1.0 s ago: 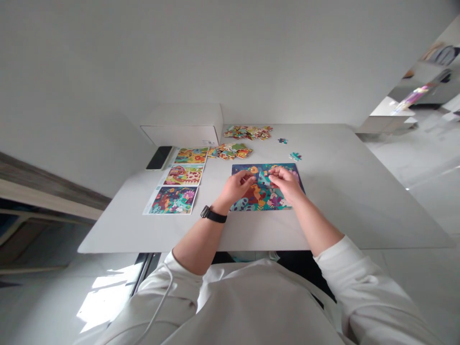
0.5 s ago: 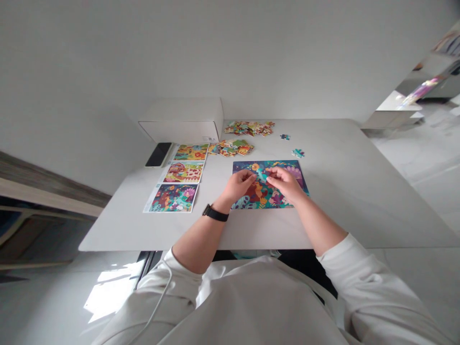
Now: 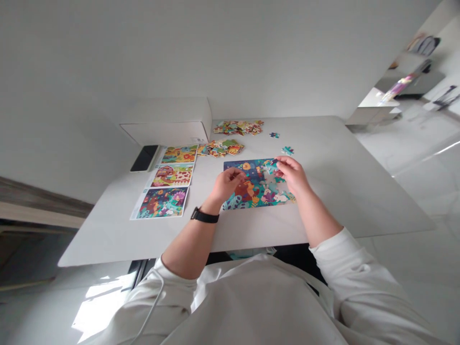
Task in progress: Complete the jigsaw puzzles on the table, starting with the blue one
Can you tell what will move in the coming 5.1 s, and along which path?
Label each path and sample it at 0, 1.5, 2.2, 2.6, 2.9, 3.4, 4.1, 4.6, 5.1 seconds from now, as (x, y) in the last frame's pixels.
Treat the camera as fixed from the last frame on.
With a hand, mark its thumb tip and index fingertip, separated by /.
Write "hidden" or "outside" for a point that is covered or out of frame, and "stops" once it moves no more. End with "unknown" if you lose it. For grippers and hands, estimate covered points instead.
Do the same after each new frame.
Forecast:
teal puzzle piece: (272, 166) (268, 172) (269, 179) stops
left hand: (246, 175)/(244, 178) (249, 181)/(249, 180) (260, 199)/(263, 189) (265, 201)/(267, 186) (269, 202)/(270, 185) stops
right hand: (275, 163)/(276, 160) (273, 175)/(270, 171) (275, 182)/(269, 180) (274, 182)/(269, 180) (275, 182)/(268, 180) (275, 181)/(269, 182) (275, 184)/(270, 184) (274, 185)/(269, 185) (275, 182)/(270, 182)

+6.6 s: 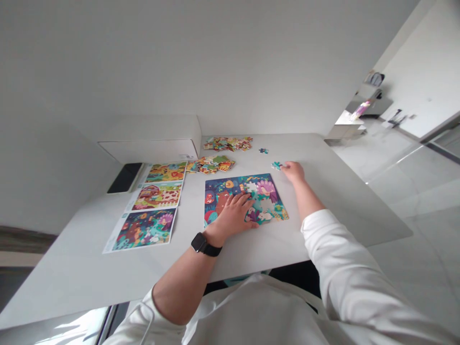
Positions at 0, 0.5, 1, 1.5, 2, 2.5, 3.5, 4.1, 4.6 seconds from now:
teal and white puzzle piece: (277, 165) (278, 166) (267, 175) (253, 190) (253, 189) (267, 196) (266, 201) stops
left hand: (256, 224)/(255, 201) (255, 224)/(254, 200) (241, 195)/(242, 192) (248, 193)/(244, 195) (248, 195)/(244, 201) (250, 201)/(248, 202) (254, 210)/(256, 208) (259, 222)/(265, 215) (259, 224)/(265, 215)
right hand: (281, 167)/(283, 165) (278, 163)/(283, 165) (271, 174)/(274, 172) (256, 188)/(257, 187) (256, 194)/(256, 189) (268, 197)/(269, 193) (266, 204)/(268, 200) stops

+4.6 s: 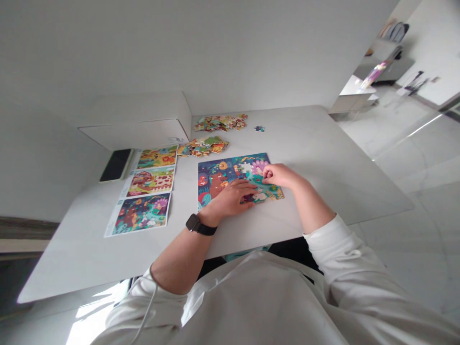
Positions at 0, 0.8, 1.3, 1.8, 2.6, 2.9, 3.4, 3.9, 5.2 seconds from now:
dark blue puzzle piece: (259, 128) (259, 128) (259, 128) (259, 128) (262, 127) (264, 139) (242, 164) (240, 170) (235, 168)
left hand: (255, 204)/(261, 195) (251, 195)/(257, 193) (238, 178)/(243, 177) (240, 179)/(243, 178) (242, 181)/(247, 181) (241, 176)/(242, 177) (239, 172)/(237, 172) (240, 171)/(233, 175) (232, 168)/(233, 173)
right hand: (263, 183)/(264, 180) (258, 180)/(264, 177) (271, 158)/(271, 158) (268, 134)/(268, 133) (259, 126)/(266, 128) (266, 139)/(273, 139) (246, 164)/(252, 164) (242, 170)/(247, 171) (246, 175)/(244, 171)

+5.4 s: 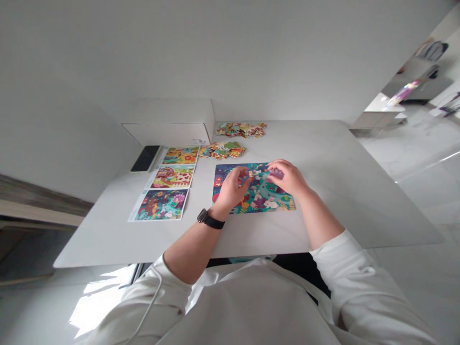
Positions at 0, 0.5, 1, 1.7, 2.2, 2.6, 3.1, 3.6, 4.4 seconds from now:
dark blue puzzle piece: (247, 176) (254, 173) (258, 175) (259, 175) (259, 175) hidden hidden hidden hidden
left hand: (249, 178)/(247, 171) (256, 183)/(257, 172) (258, 187)/(258, 175) (258, 190)/(262, 180) (259, 190)/(261, 181) (258, 186)/(261, 177) (259, 186)/(259, 172) (237, 181)/(237, 169) (237, 187)/(238, 180)
right hand: (268, 176)/(267, 172) (267, 178)/(264, 176) (264, 178)/(260, 176) (264, 178)/(259, 176) (264, 179)/(258, 178) (263, 182)/(258, 178) (259, 182)/(258, 171) (257, 181)/(257, 170) (259, 180)/(263, 168)

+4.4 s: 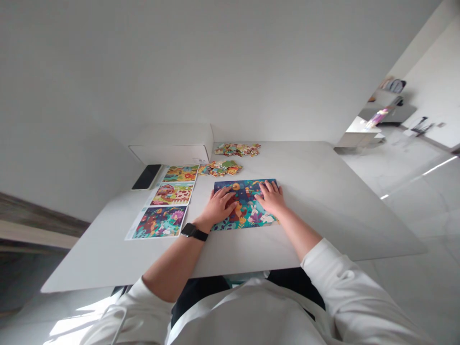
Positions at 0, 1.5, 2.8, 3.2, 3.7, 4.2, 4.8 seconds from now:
blue jigsaw puzzle: (245, 203) (289, 183) (296, 155) (294, 158) (297, 157) stops
left hand: (235, 202)/(236, 195) (274, 202)/(275, 196) (284, 169)/(284, 167) (273, 170)/(277, 168) (205, 169)/(205, 163) (204, 179)/(204, 169) (214, 178)/(218, 172)
right hand: (256, 195)/(259, 184) (314, 200)/(312, 194) (317, 168)/(313, 165) (316, 168)/(314, 165) (304, 162)/(302, 158) (220, 179)/(218, 163) (226, 182)/(223, 169)

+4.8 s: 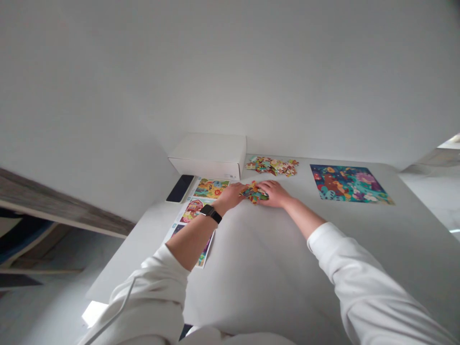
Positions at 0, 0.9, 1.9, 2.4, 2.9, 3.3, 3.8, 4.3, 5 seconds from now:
pile of yellow and green puzzle pieces: (253, 193) (279, 197) (275, 194) stops
green puzzle piece: hidden hidden (297, 193) (302, 191) (302, 191) (302, 191) (304, 197) (297, 219) (287, 221)
left hand: (244, 196)/(249, 190) (277, 207)/(276, 190) (265, 199)/(262, 188) (372, 317)/(344, 295) outside (338, 286)/(318, 288) (279, 217)/(275, 223) (282, 221)/(279, 220) (283, 217)/(276, 220)
right hand: (257, 202)/(255, 187) (287, 204)/(285, 193) (297, 200)/(295, 187) (331, 191)/(332, 181) (338, 190)/(339, 186) (311, 190)/(309, 185) (302, 194)/(307, 192) (302, 222)/(304, 218) (292, 226)/(295, 227)

